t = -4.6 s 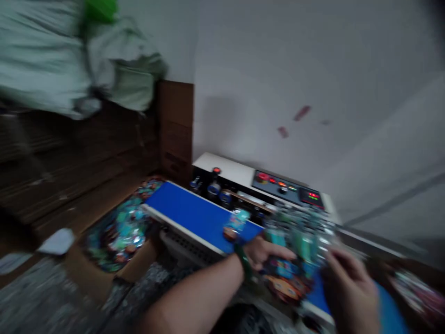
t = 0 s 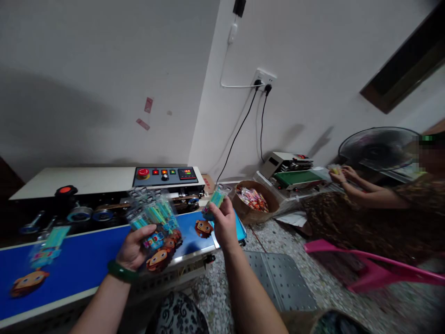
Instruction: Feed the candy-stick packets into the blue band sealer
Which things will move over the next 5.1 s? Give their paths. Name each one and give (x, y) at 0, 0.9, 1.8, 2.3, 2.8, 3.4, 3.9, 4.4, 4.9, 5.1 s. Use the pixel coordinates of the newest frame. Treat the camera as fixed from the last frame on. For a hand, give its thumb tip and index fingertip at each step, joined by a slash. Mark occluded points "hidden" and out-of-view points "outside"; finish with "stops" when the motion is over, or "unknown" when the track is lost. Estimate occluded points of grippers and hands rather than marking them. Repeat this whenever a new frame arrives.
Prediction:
bunch of candy-stick packets: (156, 229) (173, 246) (151, 235) (159, 233) (163, 228) (157, 227) (161, 229) (162, 228) (168, 230) (170, 236)
candy-stick packet: (211, 212) (202, 218) (202, 223) (156, 234) (69, 254) hidden hidden hidden hidden hidden
candy-stick packet: hidden hidden hidden hidden (183, 215) (212, 214) (182, 226) stops
candy-stick packet: hidden hidden hidden hidden hidden hidden hidden (209, 217) (170, 226) (150, 231)
left hand: (156, 228)/(154, 224) (176, 243)/(185, 227) (154, 230)/(153, 226) (163, 227)/(164, 219) (168, 224)/(169, 216) (161, 223)/(162, 219) (164, 224)/(165, 216) (168, 224)/(168, 219) (172, 226)/(173, 218) (174, 229)/(176, 218)
right hand: (211, 205)/(215, 195) (208, 203)/(205, 200) (200, 215)/(205, 216) (184, 210)/(186, 212) (193, 208)/(194, 209) (214, 209)/(218, 205) (191, 209)/(191, 206) (212, 207)/(214, 207) (192, 211)/(191, 208) (189, 216)/(186, 214)

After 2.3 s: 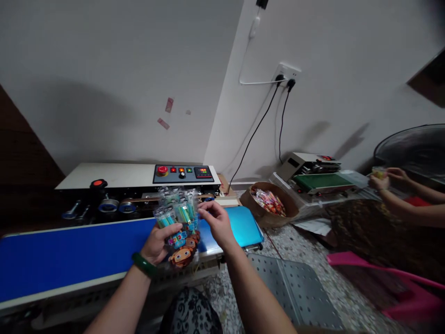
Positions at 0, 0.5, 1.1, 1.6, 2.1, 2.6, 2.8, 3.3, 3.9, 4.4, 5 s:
bunch of candy-stick packets: (179, 229) (182, 225) (176, 224) (179, 225) (181, 225) (186, 227) (188, 233) (189, 226) (183, 225) (186, 224) (180, 223)
candy-stick packet: (175, 230) (103, 241) hidden hidden hidden hidden hidden hidden hidden hidden hidden
candy-stick packet: hidden (203, 213) (230, 215) (200, 224) (200, 224) (200, 224) (200, 224) hidden hidden hidden hidden
candy-stick packet: hidden hidden hidden hidden (226, 217) (189, 224) (170, 227) (118, 236) (118, 236) hidden hidden
candy-stick packet: hidden hidden hidden hidden hidden hidden hidden (212, 215) (206, 222) (153, 230) (153, 230)
candy-stick packet: hidden hidden hidden hidden hidden hidden hidden hidden hidden (204, 219) (220, 221)
left hand: (182, 224)/(183, 216) (186, 221)/(187, 214) (180, 220)/(181, 216) (183, 221)/(183, 213) (186, 221)/(186, 216) (190, 224)/(191, 216) (193, 226)/(193, 216) (195, 222)/(195, 215) (189, 222)/(188, 213) (192, 220)/(191, 212) (186, 219)/(183, 210)
right hand: (203, 209)/(204, 211) (212, 207)/(212, 208) (231, 210)/(235, 206) (208, 209)/(208, 205) (229, 208)/(231, 208) (209, 210)/(208, 207) (208, 215)/(204, 213) (218, 211)/(219, 209) (213, 207)/(216, 209) (210, 212)/(210, 215) (220, 214)/(223, 216)

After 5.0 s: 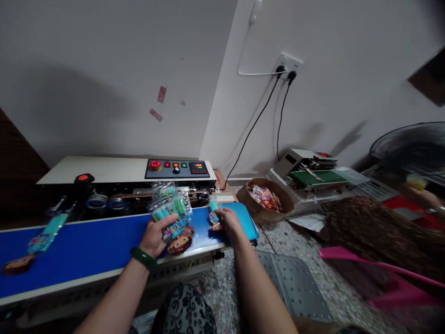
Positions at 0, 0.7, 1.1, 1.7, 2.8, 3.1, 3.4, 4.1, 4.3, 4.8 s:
bunch of candy-stick packets: (172, 219) (177, 220) (174, 220) (179, 221) (174, 220) (178, 221) (182, 223) (172, 220) (173, 220) (180, 224)
candy-stick packet: (214, 217) (143, 227) (143, 227) hidden hidden hidden hidden hidden hidden hidden
candy-stick packet: hidden (206, 211) (212, 216) (147, 223) hidden hidden hidden hidden hidden hidden
candy-stick packet: hidden hidden hidden (194, 208) hidden hidden (155, 221) (155, 221) (155, 221) hidden
candy-stick packet: hidden hidden hidden hidden hidden hidden (191, 207) (218, 217) (211, 217) (168, 221)
left hand: (178, 216)/(176, 206) (184, 216)/(183, 211) (181, 217)/(181, 210) (186, 216)/(185, 212) (180, 215)/(178, 209) (185, 218)/(184, 208) (189, 219)/(187, 210) (179, 215)/(176, 211) (181, 216)/(178, 211) (188, 219)/(186, 211)
right hand: (215, 210)/(218, 212) (216, 204)/(217, 206) (214, 204)/(214, 205) (201, 208)/(201, 209) unknown

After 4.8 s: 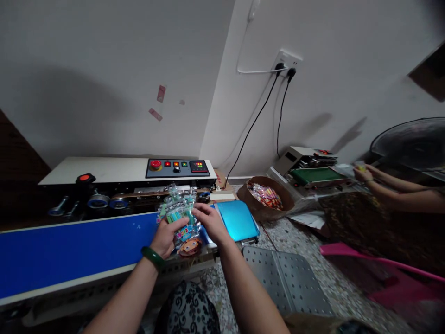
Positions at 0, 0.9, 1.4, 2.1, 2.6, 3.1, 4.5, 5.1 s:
bunch of candy-stick packets: (181, 223) (189, 228) (186, 226) (191, 232) (190, 232) (170, 221) (183, 225) (180, 219)
candy-stick packet: (169, 220) (27, 237) hidden hidden hidden hidden hidden hidden
candy-stick packet: hidden (203, 206) (207, 212) (209, 206) (220, 208) (214, 218) (34, 236) hidden
left hand: (189, 218)/(187, 210) (198, 222)/(195, 213) (196, 219)/(192, 210) (199, 226)/(197, 217) (198, 225)/(196, 218) (179, 216)/(176, 211) (192, 217)/(189, 212) (187, 215)/(183, 210)
right hand: (195, 209)/(194, 207) (202, 209)/(205, 210) (215, 205)/(218, 206) (208, 206)/(206, 203) (226, 204)/(223, 202) (213, 207)/(218, 209) (201, 210)/(203, 214) unknown

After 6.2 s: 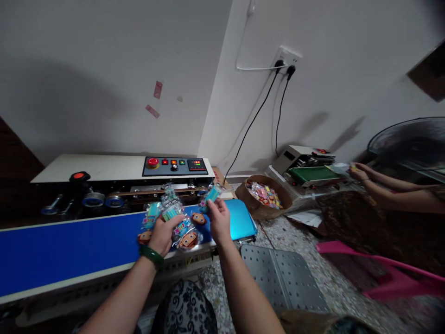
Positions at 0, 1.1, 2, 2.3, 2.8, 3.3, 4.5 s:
bunch of candy-stick packets: (178, 221) (186, 231) (183, 230) (174, 222) (179, 226) (178, 221) (181, 224)
candy-stick packet: (206, 205) (133, 227) hidden hidden hidden hidden hidden
candy-stick packet: hidden (196, 202) (209, 205) (212, 216) (167, 223) (100, 234) hidden
candy-stick packet: hidden hidden hidden hidden (193, 223) (207, 220) (131, 218)
left hand: (185, 214)/(182, 208) (192, 220)/(192, 210) (189, 216)/(187, 212) (178, 211)/(175, 206) (187, 213)/(186, 208) (184, 211)/(182, 207) (190, 210)/(188, 208)
right hand: (209, 202)/(210, 201) (202, 205)/(203, 206) (213, 202)/(214, 203) (212, 205)/(215, 206) (187, 220)/(186, 215) (211, 206)/(210, 206) (219, 211)/(222, 207)

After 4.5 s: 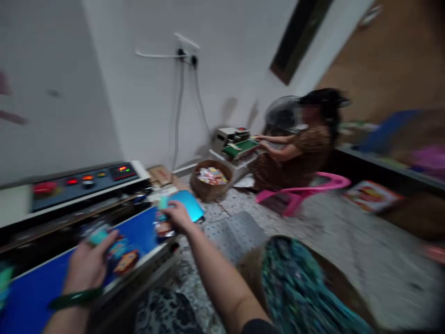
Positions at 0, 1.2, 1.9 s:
bunch of candy-stick packets: (111, 248) (130, 247) (131, 241)
candy-stick packet: (164, 219) (20, 288) hidden
left hand: (119, 227)/(117, 226) (130, 226)/(130, 223) (123, 220)/(121, 218)
right hand: (159, 212)/(162, 207) (130, 247)/(137, 236) (137, 237)/(137, 230)

